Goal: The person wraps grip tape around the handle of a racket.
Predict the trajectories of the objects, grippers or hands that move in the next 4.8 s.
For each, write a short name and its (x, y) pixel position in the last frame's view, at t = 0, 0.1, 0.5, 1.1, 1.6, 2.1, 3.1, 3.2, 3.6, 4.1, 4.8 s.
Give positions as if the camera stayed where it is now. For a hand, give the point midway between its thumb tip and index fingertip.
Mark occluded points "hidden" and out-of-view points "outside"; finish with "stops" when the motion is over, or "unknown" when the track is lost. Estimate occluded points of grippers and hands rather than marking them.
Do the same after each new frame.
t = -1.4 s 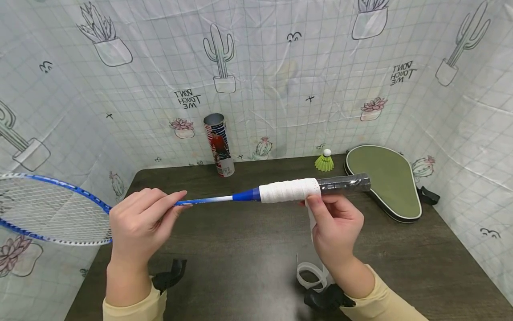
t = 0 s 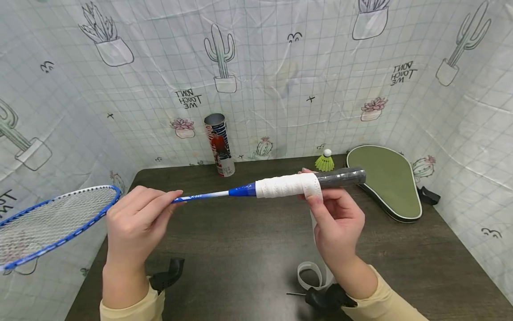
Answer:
left hand: (191, 196) (189, 194) (193, 198) (199, 202) (198, 197) (198, 200) (196, 200) (195, 197) (196, 195) (195, 199) (198, 201)

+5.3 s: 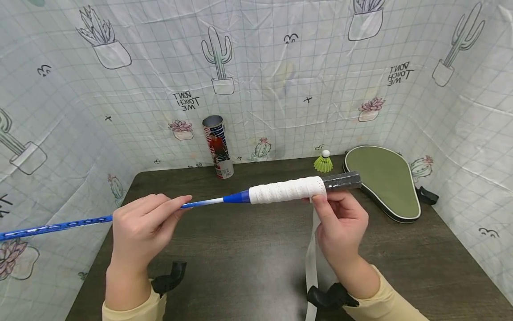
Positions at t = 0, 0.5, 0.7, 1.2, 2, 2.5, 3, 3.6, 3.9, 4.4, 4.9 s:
left hand: (196, 200) (195, 198) (195, 199) (197, 200) (186, 189) (186, 199) (188, 195) (187, 198) (187, 199) (190, 198) (192, 201)

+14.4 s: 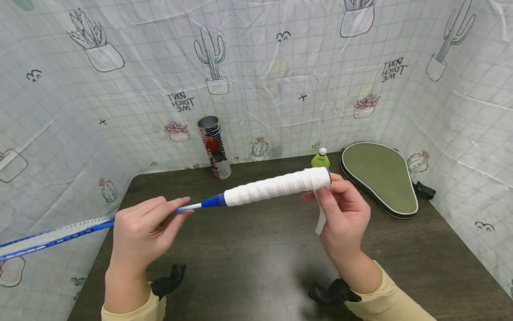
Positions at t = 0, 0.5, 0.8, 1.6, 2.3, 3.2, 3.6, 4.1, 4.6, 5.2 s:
blue and white badminton racket: (180, 210) (180, 208) (180, 211) (181, 209) (180, 208) (181, 211) (181, 209) (176, 210) (176, 205) (169, 205)
white grip tape: (279, 186) (276, 186) (277, 188) (277, 188) (273, 187) (272, 190) (270, 189) (270, 189) (267, 186) (264, 185)
left hand: (198, 204) (194, 204) (195, 208) (196, 206) (194, 205) (196, 209) (193, 209) (191, 207) (188, 201) (183, 202)
right hand: (325, 189) (326, 190) (325, 190) (326, 190) (326, 190) (324, 190) (322, 183) (317, 180) (317, 178) (314, 176)

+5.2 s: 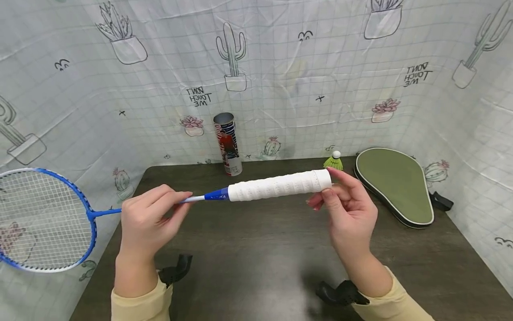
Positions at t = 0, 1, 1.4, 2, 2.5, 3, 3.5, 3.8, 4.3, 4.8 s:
blue and white badminton racket: (187, 200) (187, 201) (187, 200) (192, 197) (192, 200) (195, 202) (196, 203) (196, 204) (201, 214) (204, 231)
white grip tape: (280, 185) (281, 188) (281, 186) (283, 182) (284, 187) (286, 193) (284, 195) (284, 194) (285, 207) (309, 226)
left hand: (200, 197) (201, 199) (201, 197) (204, 193) (206, 198) (209, 202) (211, 205) (211, 207) (215, 217) (213, 230)
right hand: (332, 179) (332, 181) (330, 181) (335, 180) (335, 181) (335, 183) (338, 189) (334, 194) (330, 203) (341, 225)

